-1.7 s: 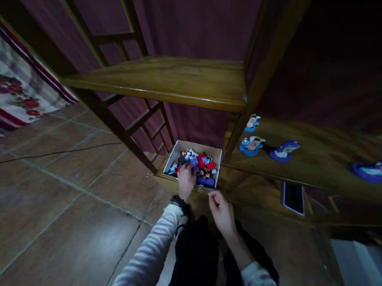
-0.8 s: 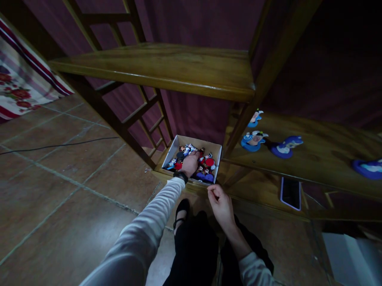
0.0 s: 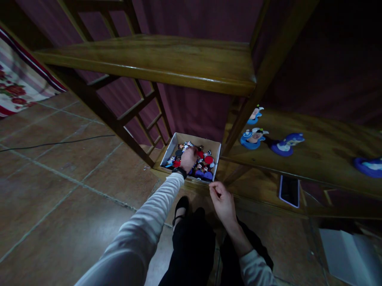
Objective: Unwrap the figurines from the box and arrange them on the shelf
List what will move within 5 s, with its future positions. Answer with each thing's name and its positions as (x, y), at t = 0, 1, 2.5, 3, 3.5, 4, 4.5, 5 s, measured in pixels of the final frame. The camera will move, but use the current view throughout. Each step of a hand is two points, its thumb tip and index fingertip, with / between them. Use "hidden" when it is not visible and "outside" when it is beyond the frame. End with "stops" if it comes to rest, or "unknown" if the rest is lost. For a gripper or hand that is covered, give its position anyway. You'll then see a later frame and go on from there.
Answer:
small white and black figurine: hidden hidden (214, 186) (216, 192) (231, 222) (235, 244) (235, 248) (230, 246)
round blue figurine base: (170, 162) hidden (170, 161) (180, 175) (214, 230) (219, 250) (217, 249) (218, 254)
right hand: (212, 189)/(209, 188) (217, 187)/(213, 187) (212, 186)/(210, 183) (215, 191)/(214, 188) (231, 229)/(229, 217) (234, 254)/(231, 236) (231, 257)/(229, 237) (228, 255)/(228, 237)

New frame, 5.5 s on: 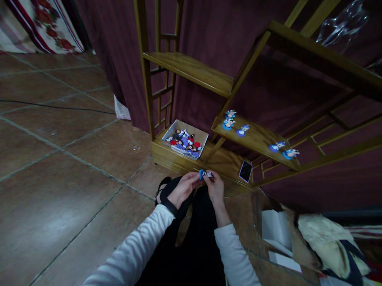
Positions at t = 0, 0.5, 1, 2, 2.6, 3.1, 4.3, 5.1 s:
small white and black figurine: (207, 174) (205, 174) (204, 177) (203, 180) (204, 183) (205, 181) (202, 177) (203, 184)
round blue figurine base: (201, 174) (201, 176) (201, 180) (204, 175) (205, 176) (206, 175) (201, 182) (204, 178)
right hand: (205, 177)/(206, 171) (205, 177)/(204, 171) (205, 179)/(201, 174) (206, 183)/(205, 178) (209, 183)/(207, 179) (209, 183)/(207, 179) (206, 182)/(204, 178) (209, 183)/(208, 177)

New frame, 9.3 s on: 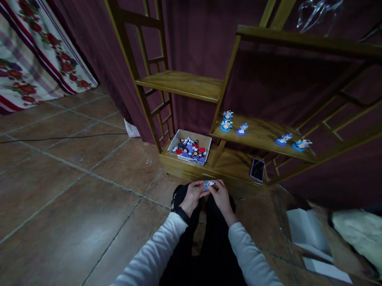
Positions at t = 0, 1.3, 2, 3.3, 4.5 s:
small white and black figurine: (209, 184) (209, 186) (209, 182) (223, 170) (238, 179)
round blue figurine base: (207, 187) (208, 181) (208, 183) (223, 178) (231, 180)
left hand: (207, 183)/(207, 183) (207, 184)/(207, 179) (207, 182)/(207, 180) (219, 179)/(219, 170) (235, 189)/(232, 172)
right hand: (209, 187)/(209, 182) (214, 183)/(211, 178) (215, 180)/(212, 178) (229, 180)/(225, 170) (239, 186)/(237, 174)

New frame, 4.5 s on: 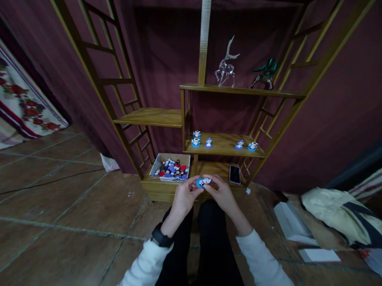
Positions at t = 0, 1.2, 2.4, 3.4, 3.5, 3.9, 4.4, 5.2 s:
small white and black figurine: (205, 181) (189, 180) (196, 188) (200, 197) (201, 197) (202, 194) (202, 186) (212, 176)
round blue figurine base: (200, 184) (189, 186) (194, 186) (202, 192) (203, 192) (204, 192) (204, 191) (215, 179)
left hand: (204, 190)/(201, 177) (190, 189)/(188, 180) (196, 194)/(195, 184) (202, 201)/(202, 191) (201, 202)/(202, 192) (203, 200)/(203, 189) (207, 196)/(205, 186) (219, 183)/(215, 177)
right hand: (206, 186)/(203, 177) (196, 184)/(193, 179) (201, 188)/(199, 183) (209, 191)/(206, 185) (209, 192)/(205, 186) (209, 190)/(206, 188) (210, 187)/(208, 184) (224, 180)/(220, 175)

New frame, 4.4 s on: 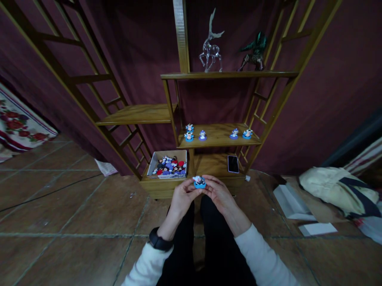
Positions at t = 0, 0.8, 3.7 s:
small white and black figurine: (198, 181) (206, 169) (242, 124)
round blue figurine base: (200, 185) (211, 172) (243, 126)
left hand: (204, 191)/(202, 180) (215, 176)/(210, 170) (243, 128)/(243, 126)
right hand: (206, 180)/(204, 178) (219, 172)/(215, 168) unknown

